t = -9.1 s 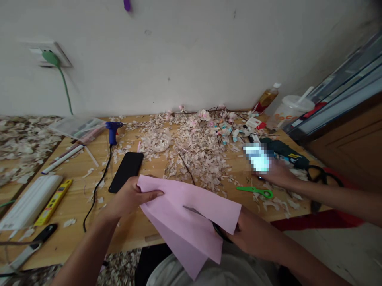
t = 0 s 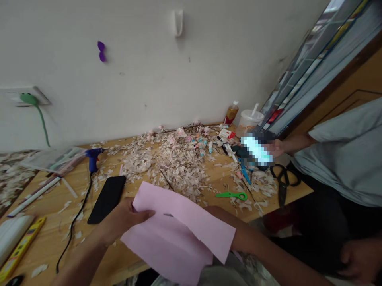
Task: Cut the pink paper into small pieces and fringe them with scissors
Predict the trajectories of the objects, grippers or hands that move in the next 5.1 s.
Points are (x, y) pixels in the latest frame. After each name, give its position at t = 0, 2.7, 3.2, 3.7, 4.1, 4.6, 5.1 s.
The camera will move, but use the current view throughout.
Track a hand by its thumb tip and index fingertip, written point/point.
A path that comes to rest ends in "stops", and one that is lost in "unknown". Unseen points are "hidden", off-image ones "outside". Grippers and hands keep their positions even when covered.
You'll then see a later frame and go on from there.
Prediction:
black-handled scissors: (179, 220) hidden (189, 222) (186, 222) (185, 221) stops
large pink paper sheet: (170, 237) (170, 242) (166, 241) (164, 245) stops
left hand: (157, 210)/(154, 212) (162, 211)/(160, 213) (161, 212)/(156, 215) (160, 212)/(157, 216) (163, 211)/(160, 214) (165, 213)/(164, 213) (162, 211)/(162, 219)

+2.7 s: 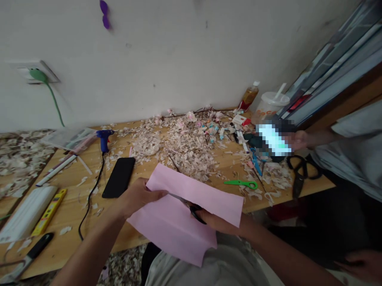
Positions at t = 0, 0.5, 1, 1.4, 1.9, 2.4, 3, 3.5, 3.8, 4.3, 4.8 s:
black-handled scissors: hidden (195, 205) (192, 204) (191, 203) (189, 203) (188, 202) (186, 198) (184, 200) stops

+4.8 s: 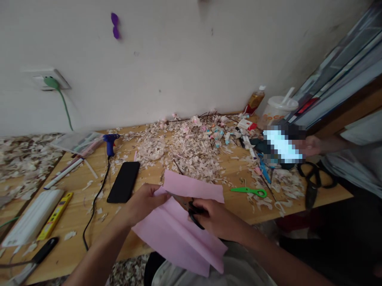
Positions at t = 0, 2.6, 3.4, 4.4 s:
black-handled scissors: (189, 207) (223, 190) (238, 264) (213, 238)
large pink paper sheet: (179, 236) (38, 215) stops
pink paper strip: (193, 188) (193, 188) (191, 202) (194, 213)
left hand: (173, 194)/(175, 202) (128, 215)/(130, 202) (191, 197)/(191, 198) (197, 221)/(193, 223)
right hand: (194, 215)/(191, 218) (223, 194)/(223, 184) (235, 268)/(232, 264) (210, 249)/(212, 253)

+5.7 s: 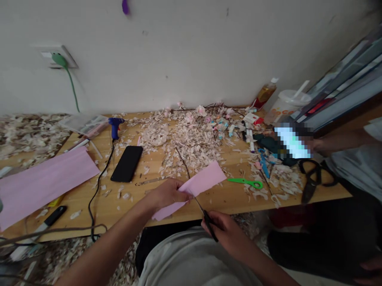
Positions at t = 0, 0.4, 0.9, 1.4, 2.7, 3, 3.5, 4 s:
black-handled scissors: (205, 214) (204, 212) (203, 212) (201, 212) (197, 208) (196, 207) (193, 209) (192, 207)
pink paper strip: (191, 188) (190, 188) (191, 191) (186, 192) (189, 190) (183, 193) (183, 193) (186, 189)
left hand: (192, 198)/(186, 201) (192, 196)/(184, 201) (192, 198)/(184, 203) (189, 195)/(179, 203) (185, 195)/(179, 204) (185, 194)/(174, 204) (182, 188)/(178, 196) (183, 187)/(180, 194)
right hand: (201, 223)/(203, 228) (201, 220)/(202, 224) (201, 221)/(202, 224) (199, 222)/(199, 224) (196, 217)/(197, 221) (193, 215)/(196, 222) (188, 219)/(193, 223) (189, 213)/(195, 222)

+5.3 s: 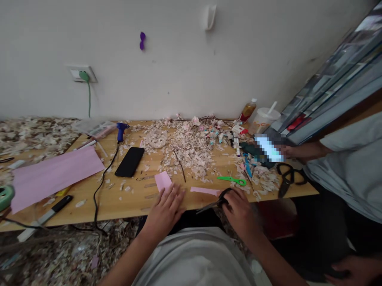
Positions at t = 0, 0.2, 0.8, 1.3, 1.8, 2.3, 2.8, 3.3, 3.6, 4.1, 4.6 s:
black-handled scissors: (218, 203) (215, 201) (209, 193) (210, 208) (244, 243) (239, 240) (244, 238) (244, 234) (244, 234) (243, 238) (243, 240)
pink paper strip: (205, 191) (201, 192) (194, 193) (197, 198) (221, 204) (224, 206) stops
small pink paper piece: (164, 183) (150, 184) (142, 187) (147, 182) (152, 185) stops
left hand: (179, 207)/(182, 190) (163, 196)/(163, 184) (157, 189)/(165, 180) (175, 198)/(185, 185) (217, 206)/(227, 204) (219, 203)/(236, 203) (222, 208)/(234, 202) (222, 205)/(234, 201) (222, 204)/(233, 202) (222, 203)/(234, 202) (223, 209)/(234, 200)
right hand: (227, 201)/(218, 199) (222, 194)/(213, 194) (211, 194)/(204, 193) (219, 202)/(211, 202) (237, 240)/(231, 244) (237, 237)/(230, 246) (238, 232)/(236, 244) (240, 233)/(239, 245) (239, 234)/(240, 246) (238, 237)/(241, 251) (238, 239)/(241, 254)

